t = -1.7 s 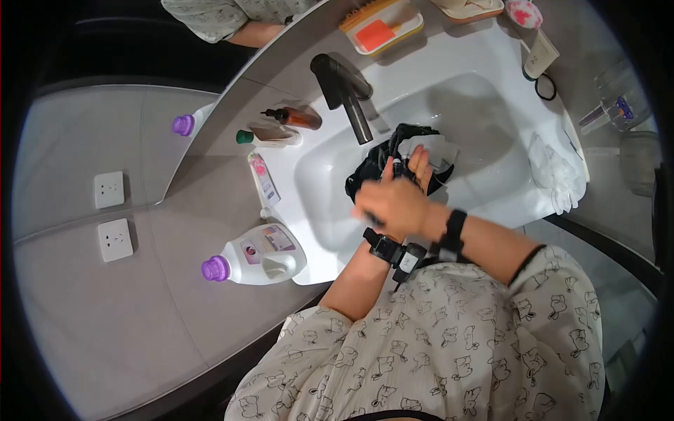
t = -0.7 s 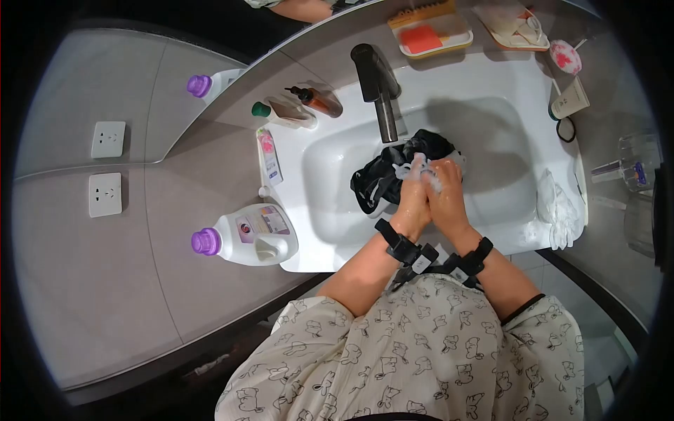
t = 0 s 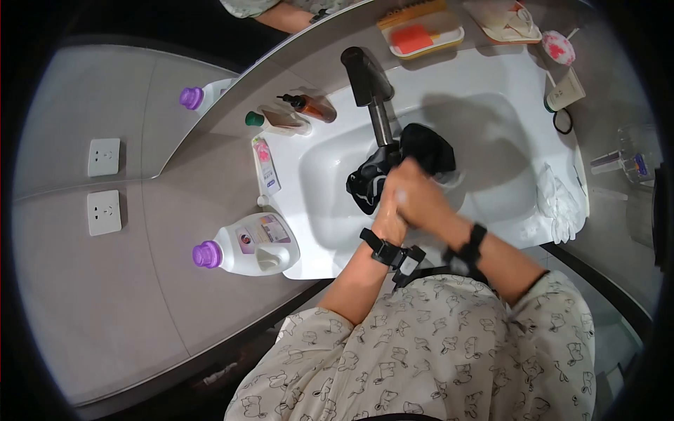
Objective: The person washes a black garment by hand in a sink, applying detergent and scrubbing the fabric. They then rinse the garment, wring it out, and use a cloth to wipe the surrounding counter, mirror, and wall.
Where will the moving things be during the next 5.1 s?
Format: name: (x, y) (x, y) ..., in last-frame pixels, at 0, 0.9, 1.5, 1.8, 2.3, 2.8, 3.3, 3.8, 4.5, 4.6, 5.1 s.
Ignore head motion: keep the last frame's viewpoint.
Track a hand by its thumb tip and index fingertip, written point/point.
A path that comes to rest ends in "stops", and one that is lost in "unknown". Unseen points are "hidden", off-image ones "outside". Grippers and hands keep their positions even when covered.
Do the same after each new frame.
black garment with white stripes: (398, 160) (405, 171) (394, 170) (399, 178) (393, 173) (388, 182) (404, 180) (397, 196) (390, 190) (396, 190) (405, 166)
left hand: (402, 172)/(416, 166) (384, 185)/(404, 166) (403, 183)/(418, 179) (408, 179)/(420, 171) (389, 178)/(407, 171) (378, 193)/(386, 184) (373, 191)/(393, 181) (387, 188)/(398, 183) (385, 229)/(373, 208) (377, 224)/(367, 203) (371, 210)/(368, 193)
right hand: (391, 200)/(387, 198) (446, 171)/(445, 156) (398, 191)/(408, 180) (408, 171)/(415, 163) (387, 190)/(388, 176) (385, 176)/(392, 169) (373, 211)/(377, 200) (396, 173)/(402, 165) (420, 155)/(421, 150) (439, 140)/(433, 142) (470, 27)/(445, 35)

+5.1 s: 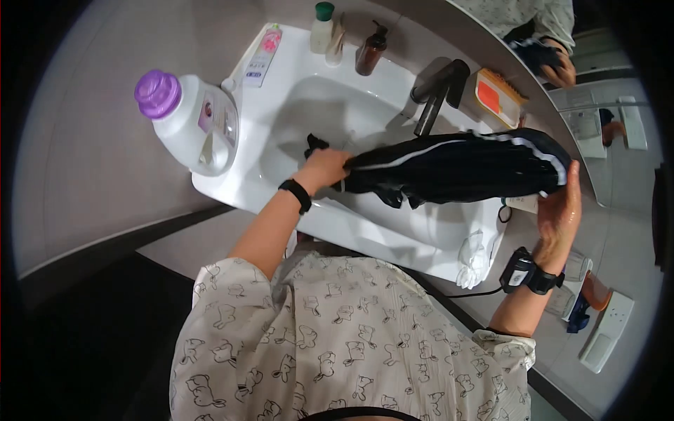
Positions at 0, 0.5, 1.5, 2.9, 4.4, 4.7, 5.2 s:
black garment with white stripes: (448, 168) (445, 169) (407, 166) (369, 149) (289, 163) stops
white detergent bottle: (200, 126) (200, 126) (200, 126) (200, 126) (200, 124) (213, 131) (436, 198)
purple bottle cap: (157, 94) (157, 94) (157, 94) (157, 94) (159, 96) (161, 92) (344, 160)
left hand: (347, 171)/(352, 154) (365, 130)/(358, 133) (368, 161)/(371, 141) (385, 155)/(399, 158) (136, 140)/(135, 110) (147, 108)/(152, 75) (335, 147)/(328, 131)
right hand: (573, 167)/(558, 152) (588, 159)/(575, 148) (504, 158)/(495, 152) (414, 153)/(421, 141) (182, 176)/(184, 158) (218, 168)/(227, 154) (442, 235)/(453, 222)

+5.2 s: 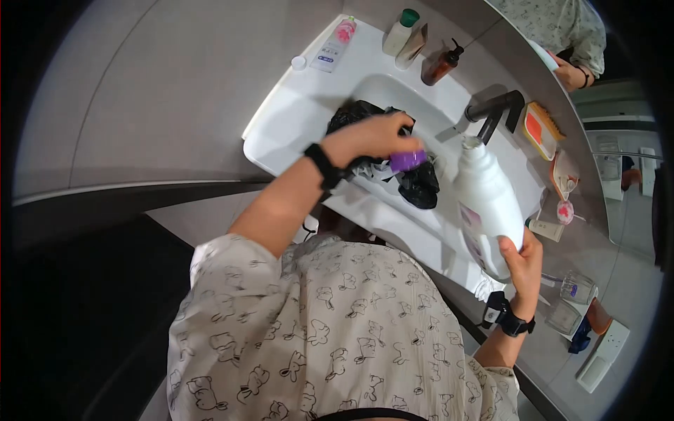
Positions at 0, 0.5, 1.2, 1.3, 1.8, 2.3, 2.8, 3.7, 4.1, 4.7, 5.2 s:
black garment with white stripes: (384, 156) (384, 156) (384, 156) (384, 156) (384, 156) (384, 156) (384, 156) (384, 156) (384, 156) (384, 156) (394, 142)
white detergent bottle: (489, 208) (490, 229) (482, 195) (482, 203) (486, 204) (466, 208) (477, 208) (455, 189) (313, 104) (291, 101) (286, 102)
purple bottle cap: (408, 159) (382, 191) (381, 171) (379, 131) (371, 111) (427, 99) (446, 120) (447, 125) (270, 29) (265, 55) (258, 54)
left hand: (414, 145)/(404, 129) (395, 184)/(383, 178) (386, 158)/(379, 161) (373, 117)/(377, 128) (369, 95)/(371, 107) (437, 95)/(418, 77) (458, 116)/(440, 100) (470, 139)/(464, 92) (287, 14)/outside (290, 60)/(265, 35) (396, 156)/(393, 158)
right hand: (498, 238)/(502, 230) (506, 244)/(514, 243) (497, 201)/(505, 207) (497, 211)/(506, 216) (501, 217)/(504, 221) (480, 218)/(485, 220) (493, 226)/(493, 226) (487, 213)/(476, 204) (338, 105)/(334, 127) (329, 123)/(334, 111) (424, 181)/(432, 167)

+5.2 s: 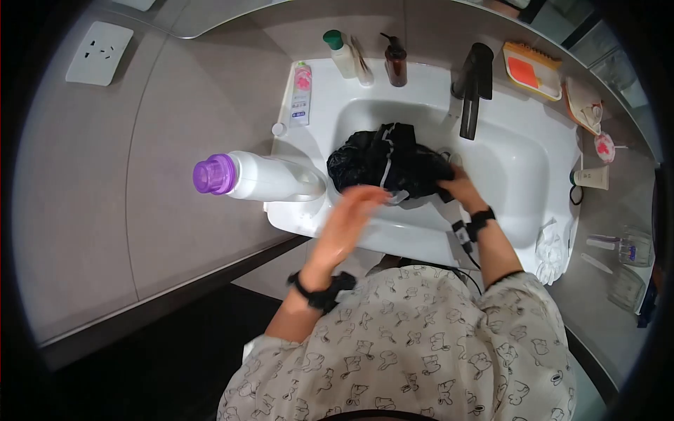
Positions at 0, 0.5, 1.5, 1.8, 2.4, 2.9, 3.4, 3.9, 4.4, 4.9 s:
black garment with white stripes: (388, 164) (432, 165) (455, 159) (461, 157) (472, 163) (471, 167) (470, 161) (477, 169) (474, 165) (485, 167)
left hand: (357, 201)/(368, 197) (454, 169)/(466, 171) (454, 167)/(468, 169) (453, 164)/(469, 167) (467, 176)/(479, 169) (461, 170)/(475, 167) (453, 180)/(468, 172) (472, 165)/(485, 167) (469, 167)/(480, 165) (476, 171)/(487, 170)
right hand: (440, 184)/(445, 165) (465, 158)/(472, 152) (466, 143)/(469, 139) (455, 153)/(458, 150) (471, 187)/(476, 187) (480, 159)/(484, 147) (453, 189)/(450, 177) (495, 159)/(496, 148) (471, 164)/(471, 160) (496, 164)/(498, 156)

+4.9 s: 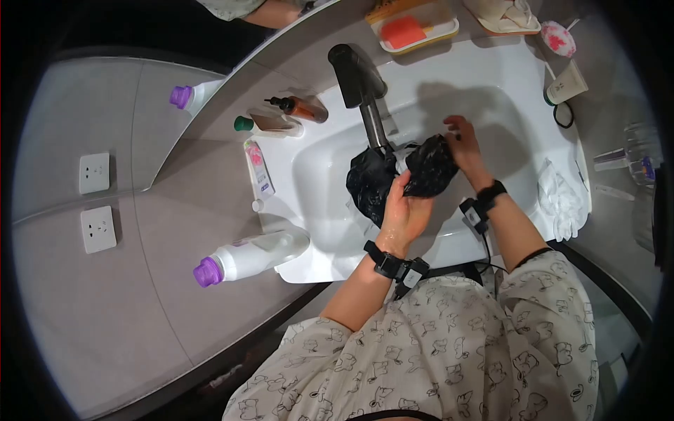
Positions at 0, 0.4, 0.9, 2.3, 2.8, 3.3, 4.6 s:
black garment with white stripes: (392, 174) (407, 168) (387, 178) (382, 192) (381, 186) (387, 182) (409, 173)
left hand: (406, 172)/(422, 162) (396, 175)/(403, 157) (410, 174)/(426, 169) (409, 178)/(435, 172) (411, 173)/(437, 165) (415, 172)/(437, 157) (399, 159)/(425, 153)
right hand: (439, 145)/(438, 135) (471, 145)/(466, 137) (411, 176)/(415, 174) (425, 159)/(427, 153) (419, 174)/(425, 169) (425, 160)/(422, 148) (475, 129)/(465, 131)

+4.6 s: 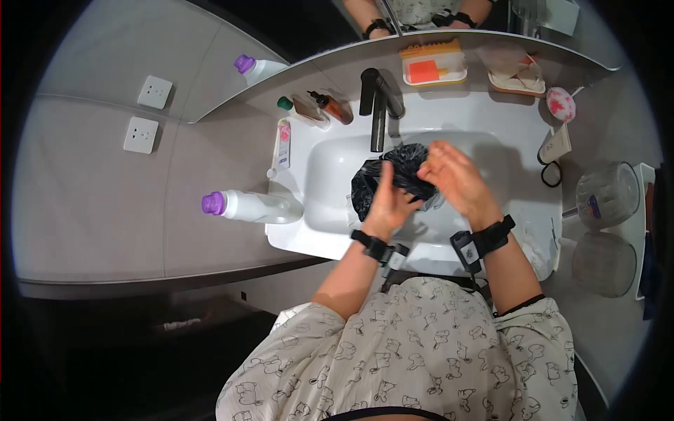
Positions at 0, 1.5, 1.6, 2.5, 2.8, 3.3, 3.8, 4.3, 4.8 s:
black garment with white stripes: (392, 177) (372, 186) (361, 191) (381, 192) (374, 187) (367, 182) (367, 188) stops
left hand: (386, 163)/(410, 166) (376, 184)/(388, 179) (382, 180)/(398, 179) (395, 194)/(407, 197) (387, 195)/(411, 207) (382, 188)/(393, 186) (374, 187)/(388, 184) (369, 186)/(388, 185) (376, 184)/(392, 184)
right hand: (440, 150)/(433, 150) (352, 205)/(358, 205) (376, 166)/(380, 167) (433, 187)/(443, 190) (401, 174)/(405, 159) (379, 190)/(378, 183) (385, 177)/(382, 168) (360, 202)/(372, 191) (378, 167)/(387, 161)

